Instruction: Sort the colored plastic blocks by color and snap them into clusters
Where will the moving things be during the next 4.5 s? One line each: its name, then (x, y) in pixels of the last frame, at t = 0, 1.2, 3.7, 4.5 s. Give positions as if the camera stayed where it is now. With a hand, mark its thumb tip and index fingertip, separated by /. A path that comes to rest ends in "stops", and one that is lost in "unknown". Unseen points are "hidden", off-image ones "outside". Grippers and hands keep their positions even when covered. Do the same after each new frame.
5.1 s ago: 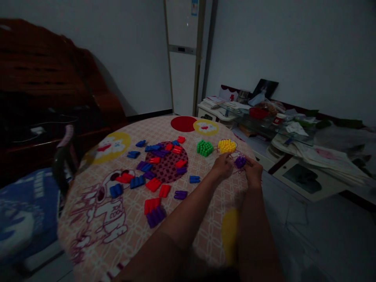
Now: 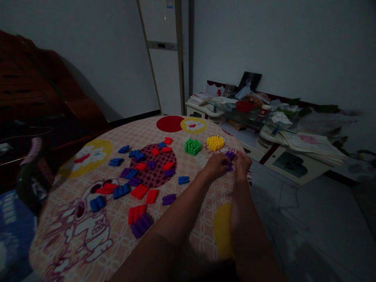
purple plastic block: (228, 162) (226, 154) stops
purple plastic block: (152, 165) (152, 165) (219, 155) (223, 157)
purple plastic block: (134, 163) (134, 163) (134, 163) (138, 154)
left hand: (227, 168)/(229, 165) (224, 150)/(225, 153) (220, 152)/(218, 154) (139, 161)/(140, 154)

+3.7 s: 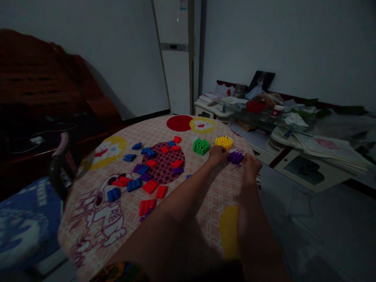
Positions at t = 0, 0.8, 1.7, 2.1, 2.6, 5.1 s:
purple plastic block: (146, 160) (150, 151) (220, 151) (232, 160) (231, 161) (239, 162)
purple plastic block: (177, 195) (177, 195) (177, 195) (177, 195) (177, 195) (234, 160)
left hand: (229, 152)/(227, 155) (151, 158)/(151, 151) (221, 154)/(220, 154) (233, 163)/(231, 159) (237, 165)/(230, 159) (234, 164)/(236, 158)

